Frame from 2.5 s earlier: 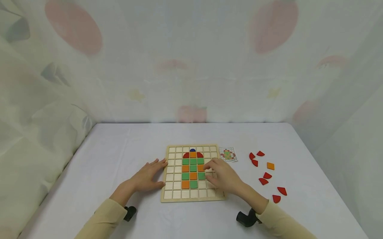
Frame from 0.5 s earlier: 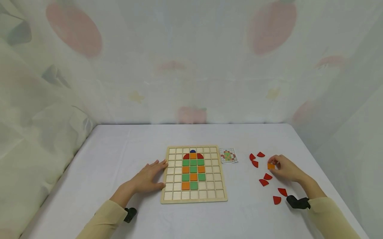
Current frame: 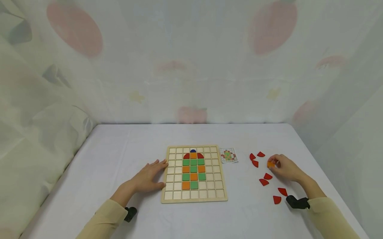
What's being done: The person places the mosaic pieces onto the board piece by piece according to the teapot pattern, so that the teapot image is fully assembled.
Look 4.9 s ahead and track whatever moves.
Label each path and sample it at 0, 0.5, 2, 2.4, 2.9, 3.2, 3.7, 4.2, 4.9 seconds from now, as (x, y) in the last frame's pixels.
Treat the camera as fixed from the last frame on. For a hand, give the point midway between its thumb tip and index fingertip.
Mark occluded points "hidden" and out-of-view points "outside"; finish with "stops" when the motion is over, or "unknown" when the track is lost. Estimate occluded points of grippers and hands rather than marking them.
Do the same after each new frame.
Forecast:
orange square tile: (271, 164) (257, 162) (204, 184) stops
right hand: (266, 166) (253, 165) (198, 186) (197, 187) (196, 187) (196, 187) (197, 186) (211, 175) (245, 157)

